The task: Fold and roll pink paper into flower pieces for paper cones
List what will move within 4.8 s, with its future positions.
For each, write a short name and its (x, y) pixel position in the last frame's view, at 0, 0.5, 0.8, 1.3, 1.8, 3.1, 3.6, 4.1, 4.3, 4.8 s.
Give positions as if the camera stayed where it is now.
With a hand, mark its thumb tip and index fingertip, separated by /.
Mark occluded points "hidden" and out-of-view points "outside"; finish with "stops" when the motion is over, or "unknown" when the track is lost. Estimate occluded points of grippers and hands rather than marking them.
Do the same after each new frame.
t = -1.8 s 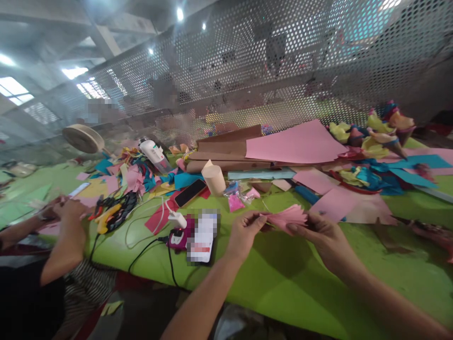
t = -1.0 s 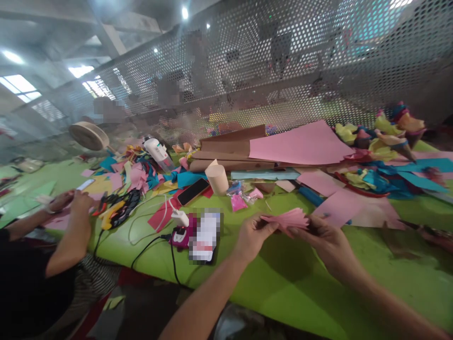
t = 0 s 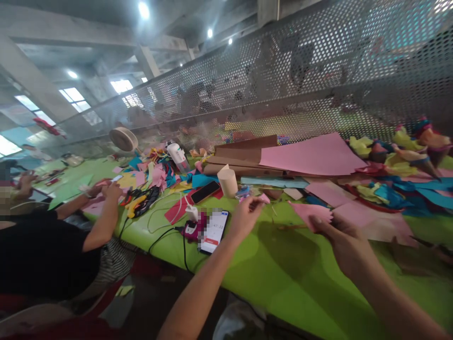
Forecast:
pleated pink paper piece: (313, 215) (334, 208) (334, 210) (327, 208) (327, 207) (308, 206) (304, 202) stops
small brown paper cone: (274, 195) (274, 195) (274, 195) (274, 195) (279, 190) (291, 197) (309, 209) (311, 212) (308, 212) (295, 215)
left hand: (265, 204)/(266, 204) (263, 212)/(260, 202) (262, 203)/(256, 193) (271, 190)/(274, 191) (272, 192)/(275, 190) (288, 208)/(289, 201) (302, 216)/(306, 217) (303, 219)/(303, 228) (302, 221)/(303, 230) (237, 182)/(216, 169)
right hand: (311, 217)/(310, 218) (334, 211)/(337, 212) (334, 211)/(335, 213) (330, 209)/(329, 210) (332, 208)/(333, 211) (312, 214)/(310, 201) (313, 213)/(314, 218) (320, 212)/(321, 221) (318, 214)/(319, 222) (308, 222)/(306, 215)

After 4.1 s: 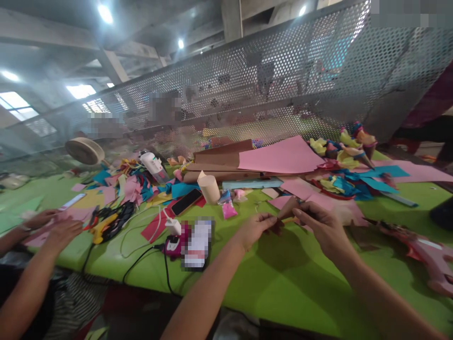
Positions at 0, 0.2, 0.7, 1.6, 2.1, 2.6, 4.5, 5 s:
small brown paper cone: (287, 210) (285, 210) (275, 215) (267, 208) (262, 204) stops
beige tissue roll: (209, 188) (209, 188) (208, 188) (269, 224) (264, 246) (248, 235) (211, 188) (211, 188)
beige tissue sheet: hidden hidden hidden hidden (310, 212) (275, 233) (279, 211) (285, 212)
left hand: (281, 217)/(283, 226) (280, 220)/(282, 228) (218, 188)/(196, 177) (259, 211)/(263, 203) (249, 223)/(266, 225) (238, 216)/(251, 221) unknown
right hand: (294, 209)/(296, 217) (292, 211)/(295, 218) (286, 219)/(284, 213) (284, 214)/(279, 212) (336, 190)/(331, 190) (283, 234)/(278, 208) (285, 218)/(286, 220) (289, 218)/(289, 222)

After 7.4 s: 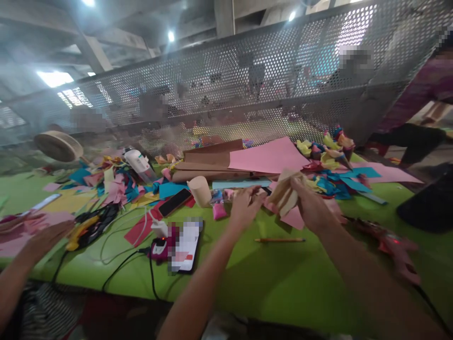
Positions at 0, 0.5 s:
beige tissue sheet: (285, 193) (268, 200)
left hand: (264, 195)/(262, 188) (258, 203)/(261, 196)
right hand: (291, 178)/(280, 181) (274, 198)/(274, 193)

